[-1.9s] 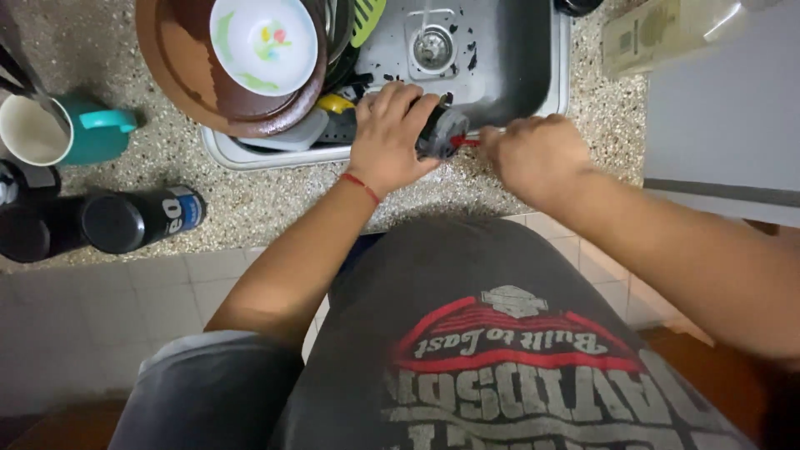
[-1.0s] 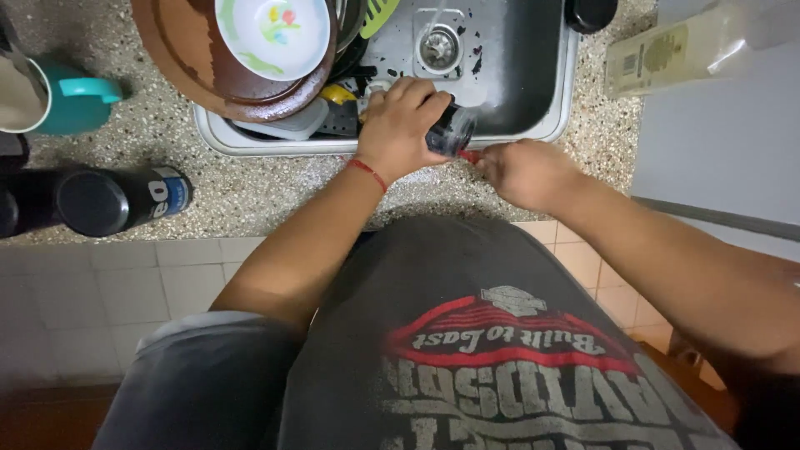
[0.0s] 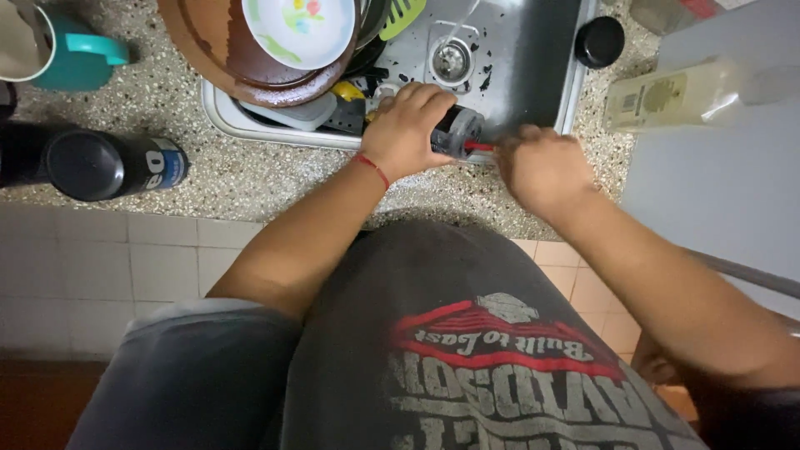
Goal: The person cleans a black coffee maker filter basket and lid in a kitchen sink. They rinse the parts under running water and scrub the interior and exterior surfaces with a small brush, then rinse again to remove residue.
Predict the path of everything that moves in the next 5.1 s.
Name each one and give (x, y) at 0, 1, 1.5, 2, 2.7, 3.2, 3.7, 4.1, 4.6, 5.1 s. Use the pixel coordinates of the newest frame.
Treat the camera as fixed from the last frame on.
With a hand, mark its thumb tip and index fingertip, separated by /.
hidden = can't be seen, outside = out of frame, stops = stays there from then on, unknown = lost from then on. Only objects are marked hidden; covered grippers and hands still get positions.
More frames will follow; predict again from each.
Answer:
open black plastic jar with grey rim: (451, 130) (445, 112) (417, 109) (425, 109) (422, 107) (406, 103) (439, 78) (469, 24) (471, 28) (461, 89)
yellow and red toothbrush: (492, 149) (480, 120) (494, 57) (490, 55) (457, 31) (469, 29) (502, 90) (507, 147) stops
left hand: (454, 165)/(452, 101) (451, 143)/(440, 82) (428, 133)/(401, 80) (435, 137)/(407, 80) (439, 137)/(409, 85) (434, 128)/(395, 76) (459, 111)/(424, 51) (475, 50)/outside (493, 54)/outside (498, 92)/(462, 82)
right hand: (496, 159)/(509, 158) (498, 129)/(492, 147) (494, 40)/(482, 26) (482, 22)/(467, 27) (432, 13)/(435, 40) (443, 10)/(442, 38) (506, 88)/(499, 87) (505, 148)/(502, 142) stops

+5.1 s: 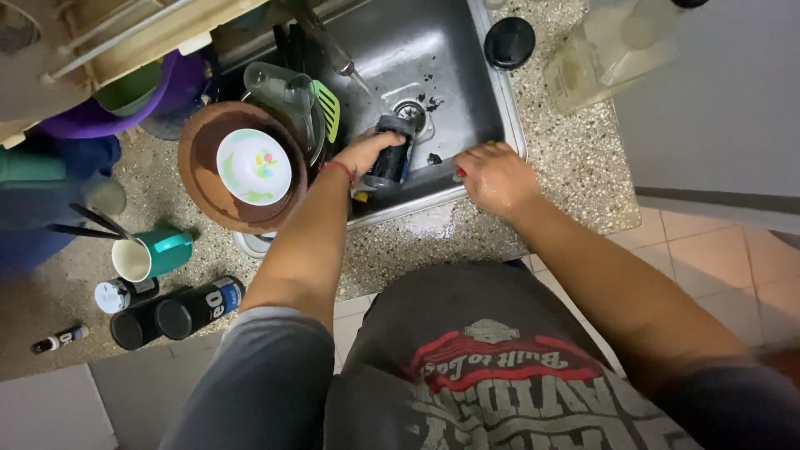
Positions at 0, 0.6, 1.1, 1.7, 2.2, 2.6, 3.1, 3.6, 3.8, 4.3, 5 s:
open black plastic jar with grey rim: (391, 151) (393, 150) (387, 108) (392, 114) (390, 130) (389, 161) (384, 158) (381, 171) (397, 187) (396, 198) (393, 238)
yellow and red toothbrush: (464, 171) (463, 171) (462, 170) (464, 168) (464, 160) (460, 141) (432, 145) (457, 155) (457, 186) (476, 212) (438, 231)
left hand: (412, 143)/(400, 140) (401, 119)/(396, 144) (408, 116)/(369, 86) (415, 124)/(371, 95) (409, 153)/(377, 107) (422, 187)/(364, 152) (360, 156)/(362, 158) (351, 166)/(378, 157) (363, 177)/(381, 181) (407, 230)/(380, 171) (392, 264)/(389, 214)
right hand: (468, 174)/(460, 164) (468, 174)/(459, 164) (465, 172)/(458, 161) (467, 172)/(457, 159) (468, 166)/(456, 152) (418, 117)/(424, 124) (353, 118)/(385, 116) (400, 132)/(398, 119) (411, 203)/(408, 166) (443, 176)/(437, 152) (482, 235)/(448, 219)

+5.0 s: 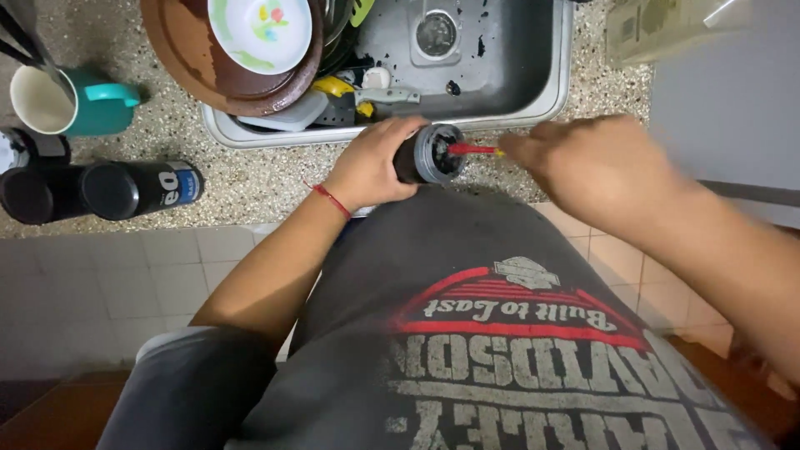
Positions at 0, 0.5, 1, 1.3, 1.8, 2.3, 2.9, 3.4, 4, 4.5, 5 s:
yellow and red toothbrush: (496, 151) (471, 161) (473, 149) (460, 151) (452, 150) (456, 165) (434, 155) (455, 161) (461, 165) (465, 169) (494, 171)
right hand: (549, 161)/(510, 140) (506, 181)/(514, 185) (504, 158)/(509, 163) (491, 154)/(492, 163) (502, 167)/(478, 158) (478, 168)/(499, 180) (462, 176)/(457, 178) (495, 177)/(491, 178) (465, 148)/(472, 153) (519, 191)/(502, 196) (534, 186)/(518, 188)

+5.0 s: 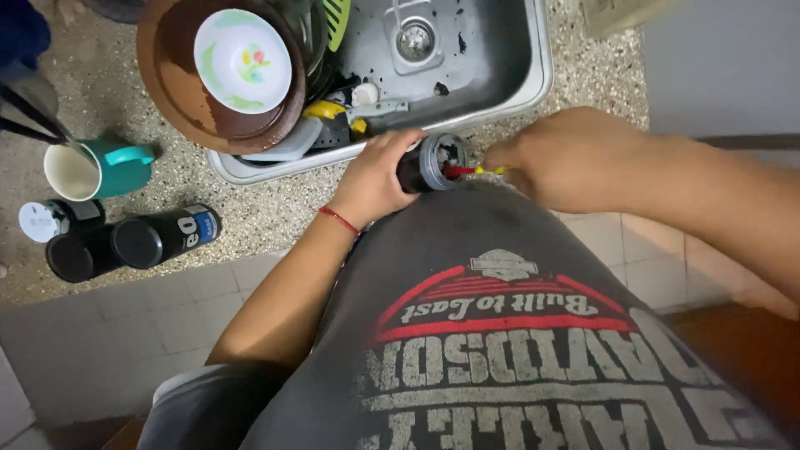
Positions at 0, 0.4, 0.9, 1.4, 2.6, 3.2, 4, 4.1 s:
open black plastic jar with grey rim: (429, 165) (431, 148) (436, 126) (437, 108) (449, 91) (457, 102) (464, 106) (462, 108)
yellow and red toothbrush: (485, 170) (487, 147) (484, 73) (522, 81) (532, 76) (536, 82) (548, 103) (558, 95)
left hand: (423, 192)/(426, 136) (425, 183)/(422, 116) (437, 177)/(433, 92) (437, 169)/(430, 76) (436, 140)/(425, 50) (442, 147)/(434, 61) (445, 120)/(445, 51) (442, 119)/(442, 55)
right hand: (526, 178)/(513, 183) (522, 148)/(532, 157) (519, 82)/(462, 68) (574, 90)/(535, 76) (572, 78)/(578, 101) (598, 29)/(538, 59) (530, 113)/(526, 104) (538, 99)/(527, 91)

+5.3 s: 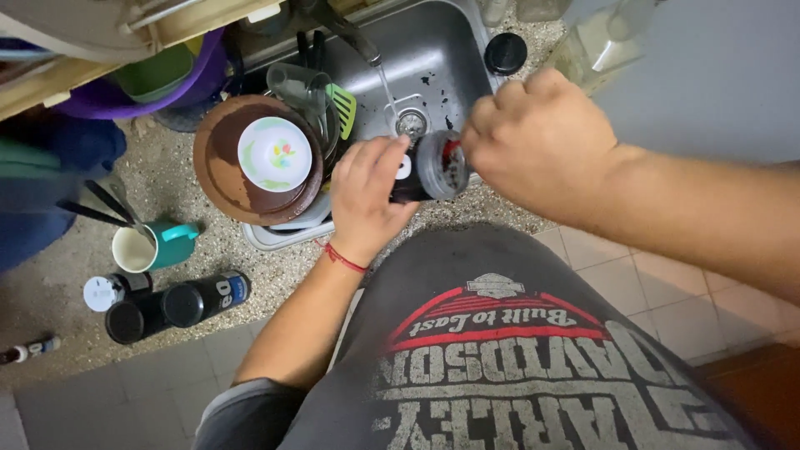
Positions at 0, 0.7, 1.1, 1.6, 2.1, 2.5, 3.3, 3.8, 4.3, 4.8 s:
open black plastic jar with grey rim: (426, 169) (425, 166) (409, 179) (436, 221) (453, 233) (466, 242) (470, 241) (462, 244) (434, 210) (406, 161)
yellow and red toothbrush: (458, 144) (455, 146) (450, 168) (490, 224) (472, 225) (485, 231) (490, 225) (472, 258) (528, 187) (517, 162)
left hand: (420, 184)/(404, 139) (417, 180)/(405, 140) (427, 201)/(383, 148) (436, 276)/(428, 184) (416, 247)/(458, 200) (422, 244)/(470, 210) (431, 222)/(476, 205) (430, 216)/(475, 218) (429, 250)/(427, 176) (405, 155)/(402, 170)
right hand: (502, 144)/(501, 145) (499, 154)/(491, 154) (530, 176)/(509, 188) (525, 249)/(494, 237) (530, 233)/(510, 240) (546, 247)/(512, 247) (563, 247)/(540, 253) (489, 272)/(527, 294) (590, 203)/(560, 197) (529, 167)/(525, 156)

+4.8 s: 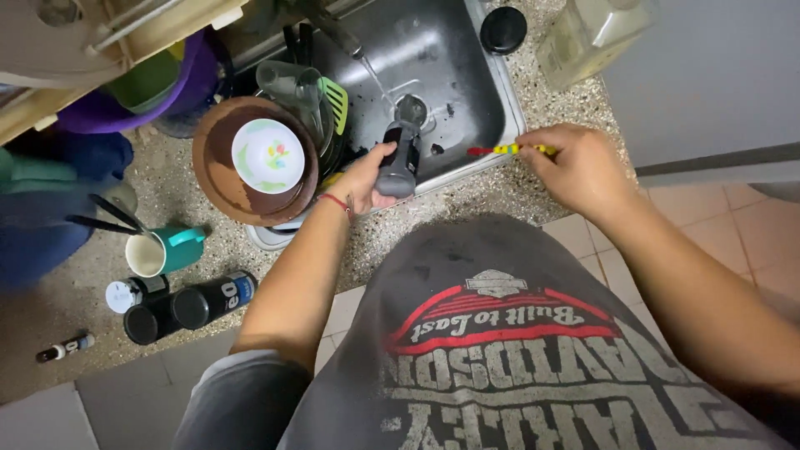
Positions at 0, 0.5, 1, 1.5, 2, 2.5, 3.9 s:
open black plastic jar with grey rim: (400, 153) (379, 124) (383, 80) (401, 130) (387, 135) (392, 140) (392, 140)
yellow and red toothbrush: (510, 149) (499, 138) (503, 141) (462, 111) (413, 95) (407, 98) (405, 99)
left hand: (398, 146)/(399, 161) (359, 105)/(392, 126) (356, 63)/(388, 86) (421, 155)/(394, 117) (404, 155)/(376, 118) (386, 77)/(369, 69) (385, 86)/(388, 84)
right hand: (523, 154)/(518, 143) (527, 148)/(523, 137) (536, 148)/(529, 139) (485, 125)/(472, 118) (435, 100)/(423, 97) (429, 104)/(417, 99) (411, 96)/(404, 102)

